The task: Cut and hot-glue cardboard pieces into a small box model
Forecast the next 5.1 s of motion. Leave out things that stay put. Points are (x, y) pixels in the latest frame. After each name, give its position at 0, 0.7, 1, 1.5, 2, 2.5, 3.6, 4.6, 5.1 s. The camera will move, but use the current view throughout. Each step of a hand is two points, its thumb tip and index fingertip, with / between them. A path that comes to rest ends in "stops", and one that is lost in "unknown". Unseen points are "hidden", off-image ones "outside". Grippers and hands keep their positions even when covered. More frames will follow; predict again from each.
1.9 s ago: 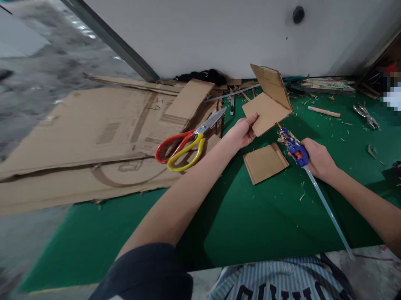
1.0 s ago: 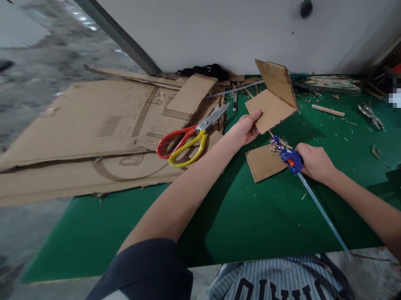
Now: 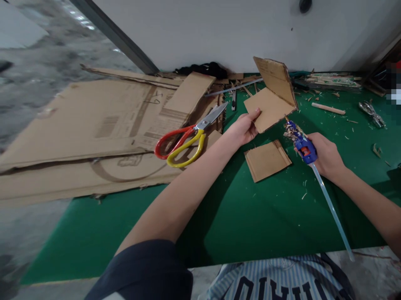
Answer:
L-shaped two-panel cardboard piece: (274, 94) (273, 94) (273, 94) (274, 94) (274, 94) (273, 95) (274, 95) (283, 111) (282, 110)
blue hot glue gun: (303, 146) (310, 142) (298, 151) (293, 156) (289, 157) (298, 151) (298, 149) (328, 140) (326, 139)
right hand: (300, 153)/(301, 141) (302, 146)/(308, 145) (296, 156)/(302, 153) (293, 160)/(296, 156) (289, 161)/(293, 157) (299, 155)/(299, 151) (300, 153)/(299, 149) (313, 141)/(323, 141) (314, 140)/(327, 143)

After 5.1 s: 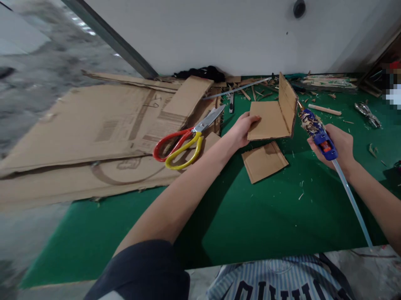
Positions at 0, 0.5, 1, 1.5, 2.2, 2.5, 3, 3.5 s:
blue hot glue gun: (321, 140) (322, 140) (320, 141) (319, 143) (316, 144) (314, 146) (311, 147) (310, 149)
right hand: (310, 141)/(322, 144) (308, 140)/(323, 145) (312, 142)/(322, 145) (313, 143)/(321, 146) (314, 144)/(320, 148) (309, 145)/(318, 148) (306, 148)/(317, 149) (307, 150)/(316, 150)

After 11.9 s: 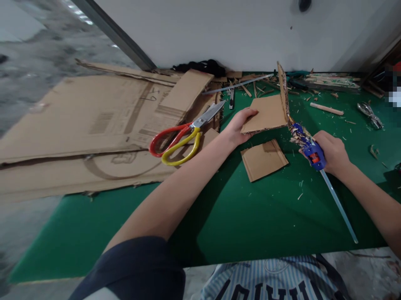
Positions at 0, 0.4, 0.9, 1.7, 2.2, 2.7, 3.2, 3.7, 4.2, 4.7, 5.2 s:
L-shaped two-panel cardboard piece: (277, 103) (274, 100) (275, 100) (277, 101) (279, 105) (263, 89) (267, 92) (263, 88) (256, 75) (262, 60) (287, 76)
blue hot glue gun: (311, 152) (310, 151) (309, 152) (312, 151) (314, 150) (318, 122) (326, 118) stops
small square cardboard piece: (264, 160) (264, 160) (264, 160) (264, 160) (264, 160) (264, 160) (264, 160) (263, 160) (268, 147) (275, 136) (276, 137)
right hand: (310, 150)/(311, 150) (307, 151)/(311, 151) (308, 150)/(313, 152) (309, 149)/(316, 152) (312, 146)/(315, 149) (319, 132)/(325, 111) (327, 127)/(335, 113) (284, 162)/(280, 145) (285, 154)/(283, 151) (291, 145)/(293, 135) (299, 130)/(304, 114)

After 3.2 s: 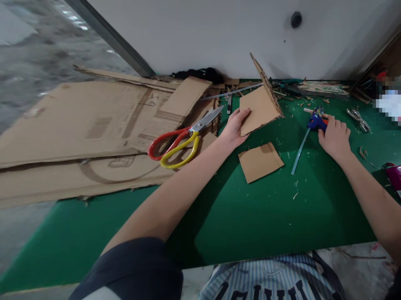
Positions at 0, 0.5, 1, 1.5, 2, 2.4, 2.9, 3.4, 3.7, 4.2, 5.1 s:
L-shaped two-panel cardboard piece: (263, 98) (260, 95) (253, 83) (258, 70) (281, 84) (283, 90) (284, 92) (285, 92) stops
small square cardboard piece: (261, 163) (260, 162) (264, 150) (271, 139) stops
left hand: (250, 108)/(250, 108) (249, 107)/(248, 106) (243, 100)/(238, 98) (247, 94)/(236, 79) (258, 104)/(251, 84) (259, 108)/(255, 89) (260, 109)/(255, 92) stops
right hand: (320, 131)/(326, 117) (279, 163)/(275, 147) (281, 156)/(279, 154) (286, 148)/(288, 138) (293, 133)/(298, 119) (294, 137)/(293, 127) (293, 138)/(293, 129) (293, 139)/(293, 131) stops

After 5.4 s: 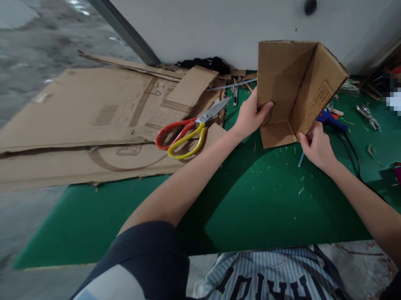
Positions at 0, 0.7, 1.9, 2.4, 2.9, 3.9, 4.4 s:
L-shaped two-panel cardboard piece: (300, 87) (304, 88) (309, 91) (296, 88) (286, 87) (287, 82) (287, 77)
small square cardboard piece: (278, 135) (278, 136) (290, 152) (292, 147) (290, 142) (292, 137) (294, 135)
left hand: (270, 104)/(267, 86) (274, 97)/(275, 98) (302, 138)/(294, 109) (290, 113)/(284, 75) (278, 98)/(272, 75) (277, 108)/(272, 72) (277, 104)/(272, 68)
right hand: (299, 135)/(304, 128) (304, 132)/(311, 130) (307, 126)/(311, 124) (308, 129)/(310, 120) (298, 148)/(295, 142) (307, 142)/(298, 140) (308, 139)/(301, 139)

